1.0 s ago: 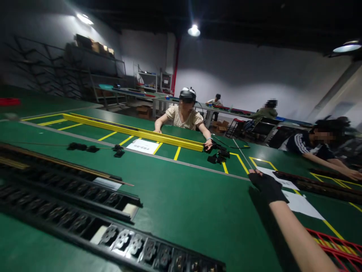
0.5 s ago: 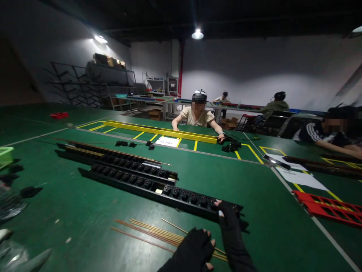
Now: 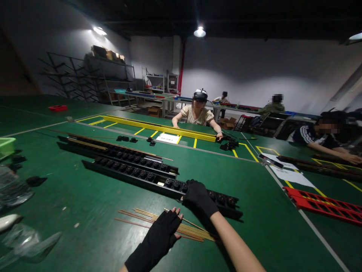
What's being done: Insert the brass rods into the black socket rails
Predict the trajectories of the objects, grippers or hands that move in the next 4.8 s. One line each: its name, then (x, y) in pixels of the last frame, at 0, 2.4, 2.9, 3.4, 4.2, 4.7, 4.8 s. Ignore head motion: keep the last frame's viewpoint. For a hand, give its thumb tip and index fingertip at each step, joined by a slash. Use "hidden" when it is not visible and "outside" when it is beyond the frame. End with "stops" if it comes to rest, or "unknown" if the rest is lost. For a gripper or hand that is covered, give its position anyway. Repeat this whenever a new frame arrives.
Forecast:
black socket rail: (161, 187) (198, 213) (206, 215) (216, 218) (239, 236) stops
bundle of short brass rods: (158, 224) (196, 229) (183, 226) (183, 226) (187, 234) (190, 235) (190, 234)
left hand: (177, 236)/(182, 219) (159, 211)/(163, 210) unknown

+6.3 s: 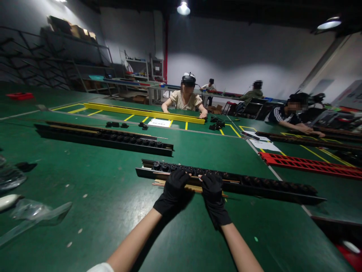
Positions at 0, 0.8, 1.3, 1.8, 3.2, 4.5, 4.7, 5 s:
short copper-colored rod: (195, 178) (193, 166) stops
left hand: (187, 182)/(190, 176) (184, 168)/(188, 165) (185, 168)/(188, 166) (185, 168)/(188, 166) (185, 169)/(188, 162) (183, 168)/(188, 162) (181, 167)/(185, 161) (179, 167)/(183, 162)
right hand: (203, 180)/(199, 178) (199, 170)/(196, 168) (198, 169)/(196, 169) (198, 169)/(196, 168) (198, 171)/(196, 163) (209, 171)/(210, 165) (209, 172)/(209, 165) (204, 169)/(208, 160)

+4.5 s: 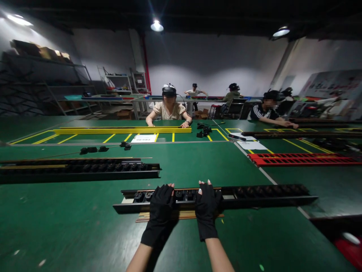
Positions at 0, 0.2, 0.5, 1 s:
right hand: (201, 192)/(200, 184) (200, 192)/(200, 184) (194, 191)/(197, 179) (179, 188)/(176, 184)

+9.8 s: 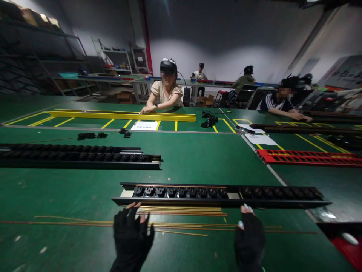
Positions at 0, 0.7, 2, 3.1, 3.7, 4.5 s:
left hand: (148, 220)/(149, 213) (171, 191)/(175, 179) (142, 190)/(140, 177) (186, 195)/(189, 184) (189, 195)/(190, 184) (177, 180)/(178, 179)
right hand: (229, 215)/(233, 201) (195, 194)/(192, 182) (194, 193)/(191, 182) (194, 194)/(192, 181) (198, 192)/(196, 181) (204, 182)/(202, 185)

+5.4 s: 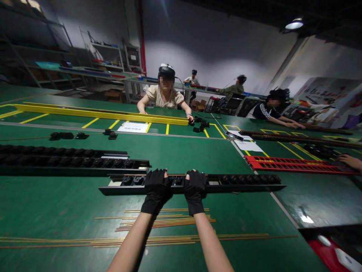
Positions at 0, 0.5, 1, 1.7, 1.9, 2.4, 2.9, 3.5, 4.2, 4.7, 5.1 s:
left hand: (167, 174)/(166, 173) (166, 173)/(168, 169) (163, 173)/(167, 166) (164, 173)/(167, 167) (165, 174)/(167, 167) (171, 178)/(173, 167) stops
right hand: (189, 176)/(188, 173) (189, 173)/(187, 173) (189, 176)/(188, 170) (180, 177)/(179, 167) (177, 177)/(175, 170) (174, 179)/(174, 169) (177, 178)/(175, 170) (182, 177)/(180, 170) (193, 175)/(192, 169) (198, 173)/(196, 175) (198, 173)/(196, 177)

